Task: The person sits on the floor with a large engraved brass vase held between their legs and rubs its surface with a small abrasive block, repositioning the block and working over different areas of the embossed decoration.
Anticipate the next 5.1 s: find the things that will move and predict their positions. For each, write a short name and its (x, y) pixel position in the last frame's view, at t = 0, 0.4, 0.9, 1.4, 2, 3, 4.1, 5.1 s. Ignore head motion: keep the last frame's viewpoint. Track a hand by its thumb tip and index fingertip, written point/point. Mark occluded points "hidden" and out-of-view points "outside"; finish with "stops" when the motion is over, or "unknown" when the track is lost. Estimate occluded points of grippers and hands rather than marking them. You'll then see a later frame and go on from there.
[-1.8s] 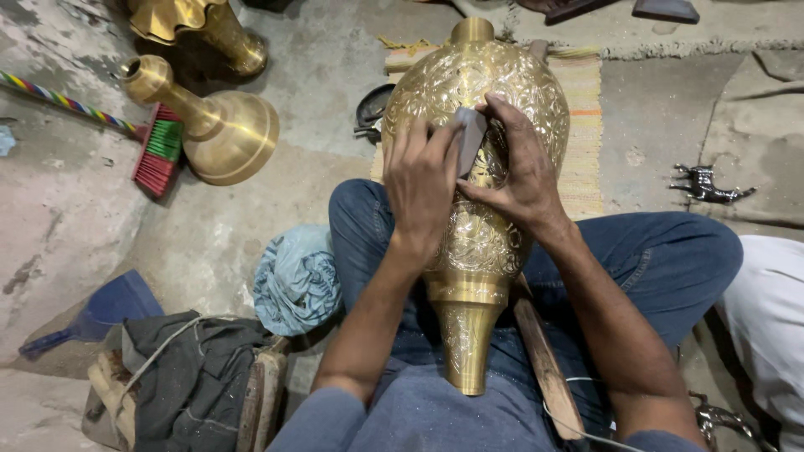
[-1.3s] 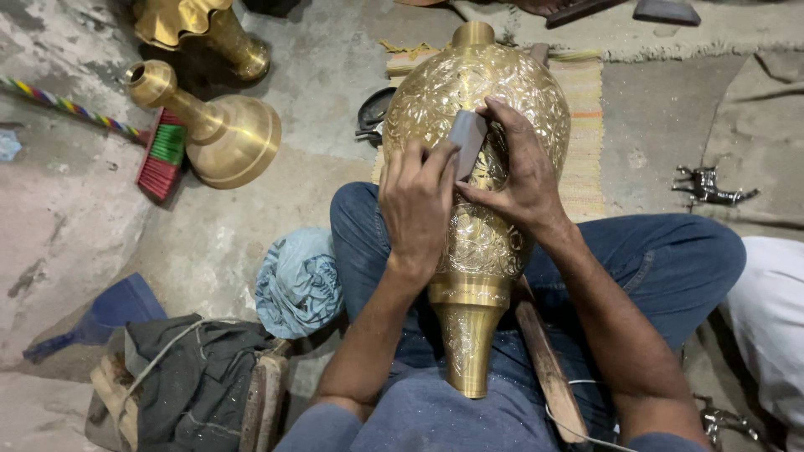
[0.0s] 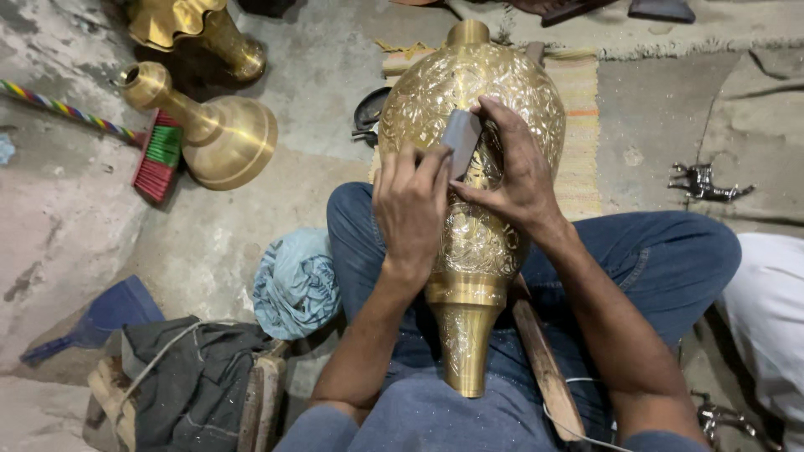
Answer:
left hand: (451, 162)/(444, 147) (457, 125)/(450, 109) (458, 173)/(456, 149) (467, 179)/(476, 165) (472, 176)/(472, 161) (471, 178)/(468, 163) (450, 161)/(444, 143) (449, 156)/(445, 140)
right hand: (448, 188)/(489, 98) (449, 189)/(491, 99) (467, 181)/(491, 128) (494, 175)/(493, 162) (491, 170)/(488, 158) (489, 169)/(488, 156) (453, 191)/(488, 109) (455, 189)/(485, 107)

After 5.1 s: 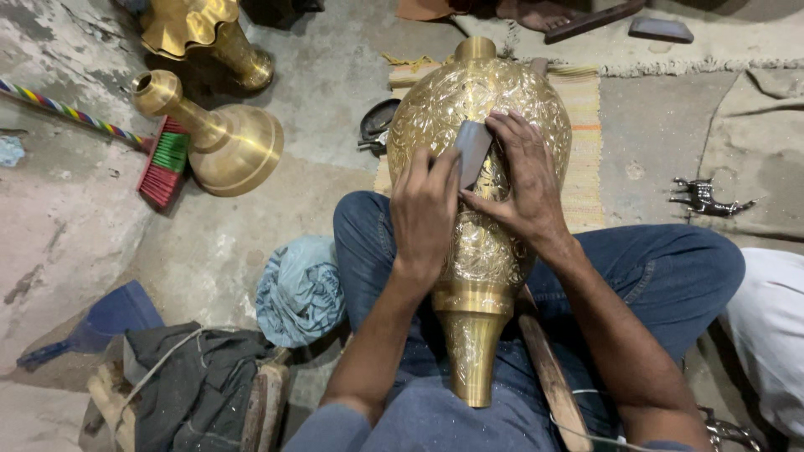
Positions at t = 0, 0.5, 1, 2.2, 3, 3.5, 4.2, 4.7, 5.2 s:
left hand: (457, 167)/(453, 151) (460, 155)/(454, 138) (463, 146)/(456, 132) (456, 179)/(449, 162) (460, 165)/(453, 152) (459, 174)/(452, 162) (464, 148)/(456, 134) (463, 142)/(456, 128) (467, 141)/(459, 123)

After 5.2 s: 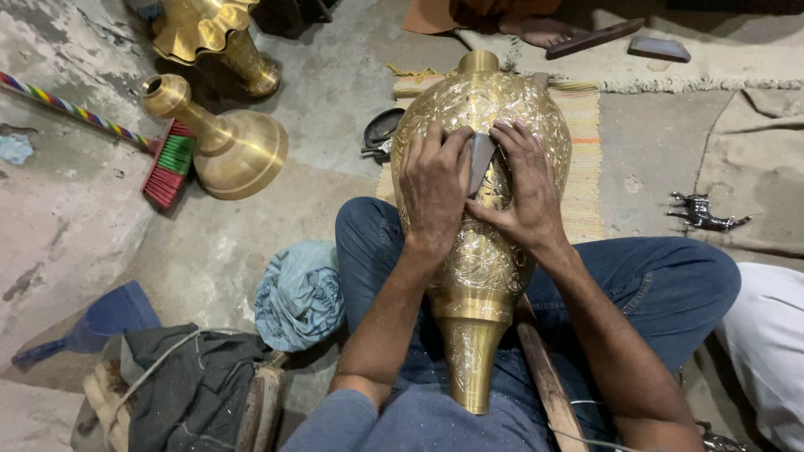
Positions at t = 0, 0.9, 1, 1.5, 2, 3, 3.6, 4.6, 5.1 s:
left hand: (469, 151)/(462, 133) (472, 150)/(466, 134) (471, 154)/(463, 140) (461, 179)/(455, 164) (457, 185)/(449, 172) (458, 193)/(453, 177) (465, 175)/(459, 164) (469, 158)/(466, 140) (469, 153)/(462, 141)

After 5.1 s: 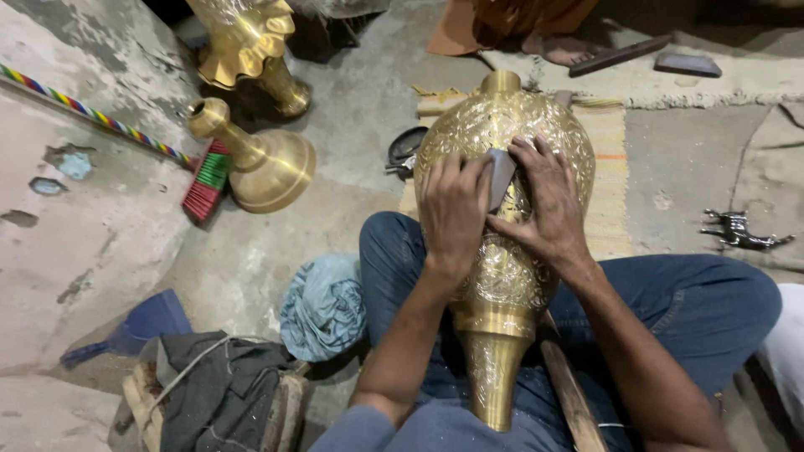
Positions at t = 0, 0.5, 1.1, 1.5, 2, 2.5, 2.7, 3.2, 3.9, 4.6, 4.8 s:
left hand: (491, 169)/(484, 157) (496, 166)/(487, 150) (489, 181)/(483, 164) (492, 170)/(486, 152) (490, 171)/(483, 156) (487, 173)/(479, 161) (480, 202)/(473, 188) (479, 204)/(473, 190) (488, 169)/(479, 157) (478, 208)/(473, 192) (489, 168)/(482, 153)

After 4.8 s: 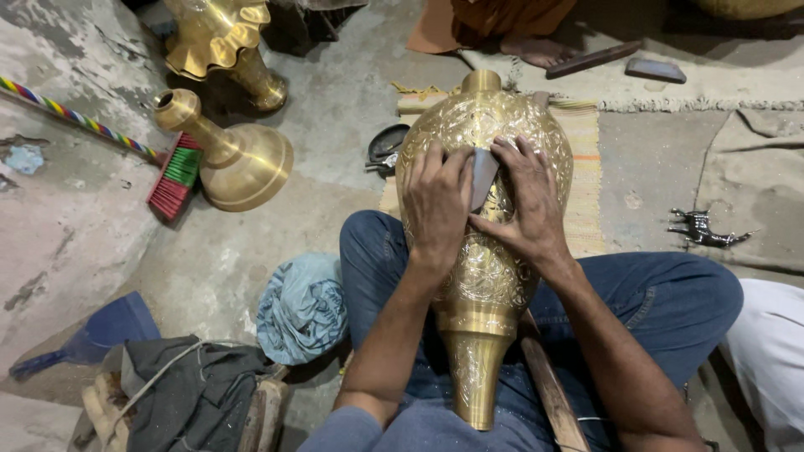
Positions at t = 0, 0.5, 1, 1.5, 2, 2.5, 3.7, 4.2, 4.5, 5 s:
left hand: (471, 168)/(465, 152) (472, 167)/(466, 153) (472, 169)/(467, 155) (473, 165)/(468, 149) (467, 167)/(457, 154) (463, 176)/(456, 166) (467, 184)/(460, 171) (469, 177)/(463, 163) (461, 201)/(456, 188) (460, 201)/(454, 186)

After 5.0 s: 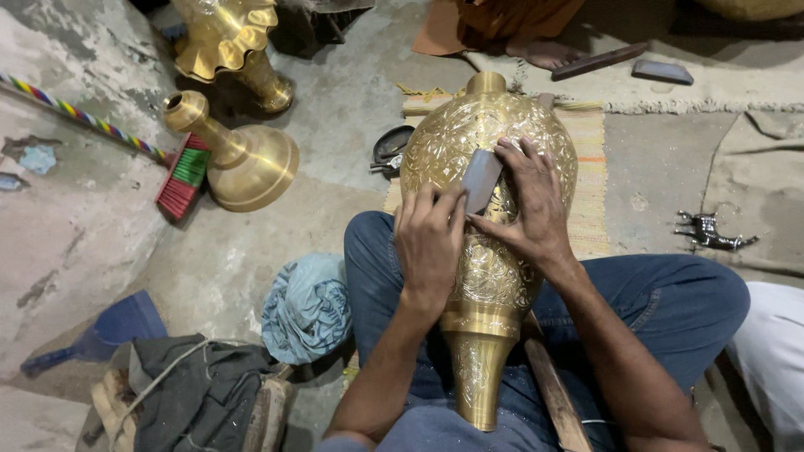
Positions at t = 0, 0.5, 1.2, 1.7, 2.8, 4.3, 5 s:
left hand: (464, 202)/(458, 187) (466, 201)/(459, 189) (472, 174)/(465, 162) (474, 173)/(467, 159) (477, 168)/(470, 151) (471, 180)/(464, 165) (463, 203)/(457, 189)

